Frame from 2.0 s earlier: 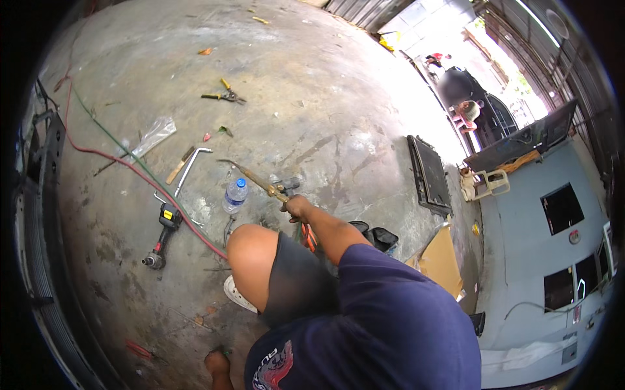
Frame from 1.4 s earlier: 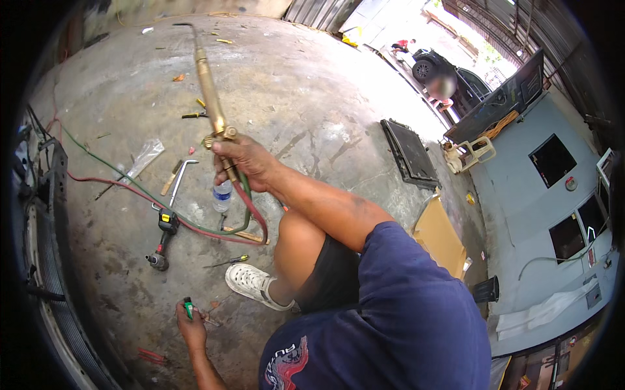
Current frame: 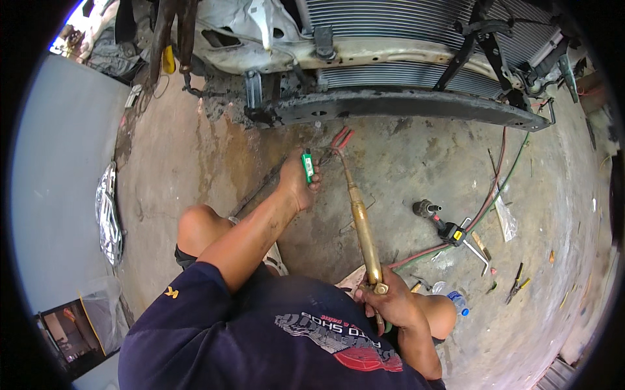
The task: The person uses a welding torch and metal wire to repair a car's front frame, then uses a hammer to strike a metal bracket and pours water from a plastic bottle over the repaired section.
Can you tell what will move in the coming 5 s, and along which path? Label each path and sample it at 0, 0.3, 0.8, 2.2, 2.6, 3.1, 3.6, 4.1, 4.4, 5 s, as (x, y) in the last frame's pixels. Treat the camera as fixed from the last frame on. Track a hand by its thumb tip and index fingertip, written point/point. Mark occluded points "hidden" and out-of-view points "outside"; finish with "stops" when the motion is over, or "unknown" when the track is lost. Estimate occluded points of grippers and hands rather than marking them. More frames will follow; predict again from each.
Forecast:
brass welding torch: (359, 216) (358, 211) (358, 219) (376, 196) (330, 211) (542, 105) (425, 50) (414, 45) stops
green lighter: (308, 167) (304, 173) (313, 169) (310, 245) stops
coil of metal filler wire: hidden hidden hidden hidden hidden (127, 116) (108, 96) (111, 96) (106, 100) (112, 95)
left hand: (300, 150)/(313, 161) (297, 157)/(311, 165) (309, 150)/(321, 160) (294, 221)/(291, 211) (312, 227)/(323, 212) (122, 113)/(124, 49) (96, 138)/(100, 87) (102, 143)/(102, 92) (102, 148)/(99, 97) (106, 141)/(103, 91)
right hand: (357, 292)/(365, 282) (356, 282)/(363, 274) (352, 281)/(360, 275) (372, 254)/(375, 256) (349, 307)/(356, 302) (413, 357)/(453, 336) (367, 310)/(394, 300) (365, 303)/(392, 290) (365, 305)/(393, 292) (367, 308)/(394, 295)

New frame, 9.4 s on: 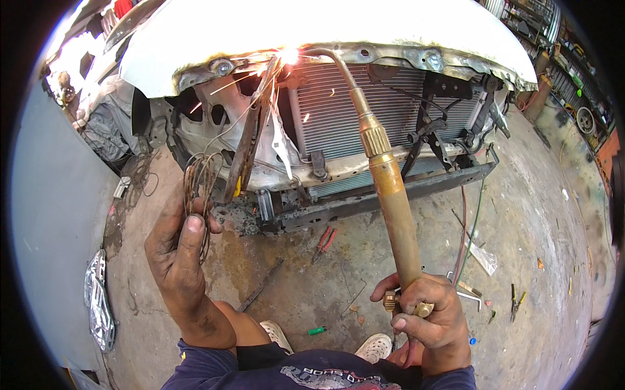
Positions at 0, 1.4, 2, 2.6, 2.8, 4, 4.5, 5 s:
brass welding torch: (385, 171) (380, 170) (382, 169) (391, 174) (404, 176) (393, 173) stops
left hand: (196, 220)/(190, 181) (196, 219)/(189, 182) (192, 219)/(186, 176) (193, 219)/(186, 178) (201, 216)/(194, 173) (201, 212)/(196, 173) stops
right hand: (394, 327)/(406, 312) (391, 324)/(404, 312) (393, 322)/(405, 311) (399, 327)/(413, 315) (408, 330)/(422, 319) (398, 324)/(412, 314) (397, 324)/(409, 313) (395, 323)/(407, 313)

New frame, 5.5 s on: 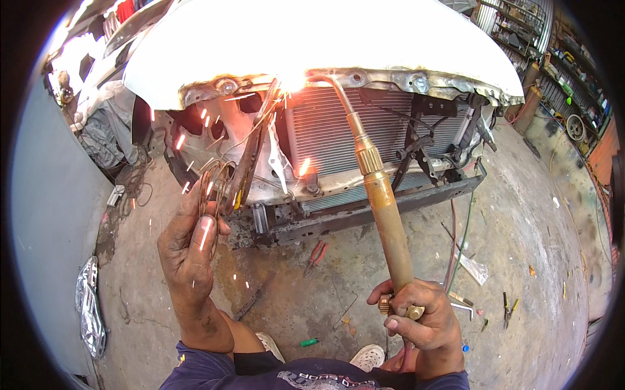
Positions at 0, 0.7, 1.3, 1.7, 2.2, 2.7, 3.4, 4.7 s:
coil of metal filler wire: (216, 192) (217, 189) (219, 188) (220, 188) (221, 186) (224, 183) (224, 181) (226, 176)
left hand: (208, 218)/(203, 181) (210, 216)/(205, 179) (212, 213)/(208, 177) (212, 214)/(208, 177) (215, 210)/(210, 175) (217, 209)/(213, 172) (218, 207)/(214, 172) (220, 201)/(218, 168)

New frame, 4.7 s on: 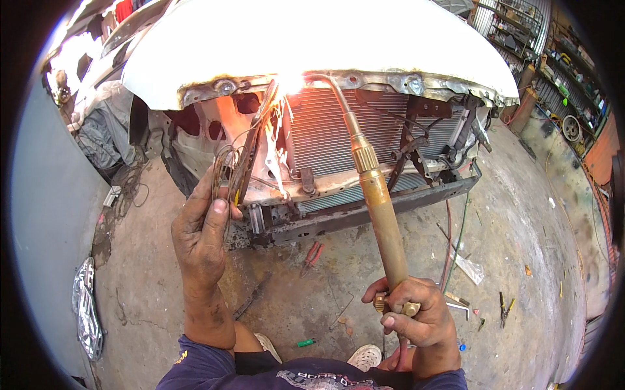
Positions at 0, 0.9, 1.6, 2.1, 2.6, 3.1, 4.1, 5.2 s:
coil of metal filler wire: (226, 175) (229, 173) (231, 172) (232, 171) (236, 170) (237, 169) (237, 169) (245, 163)
left hand: (220, 200)/(218, 168) (223, 198)/(220, 161) (225, 198)/(222, 163) (226, 196)/(222, 161) (232, 195)/(227, 160) (231, 194)/(226, 158) (228, 197)/(224, 162) (236, 189)/(232, 155)

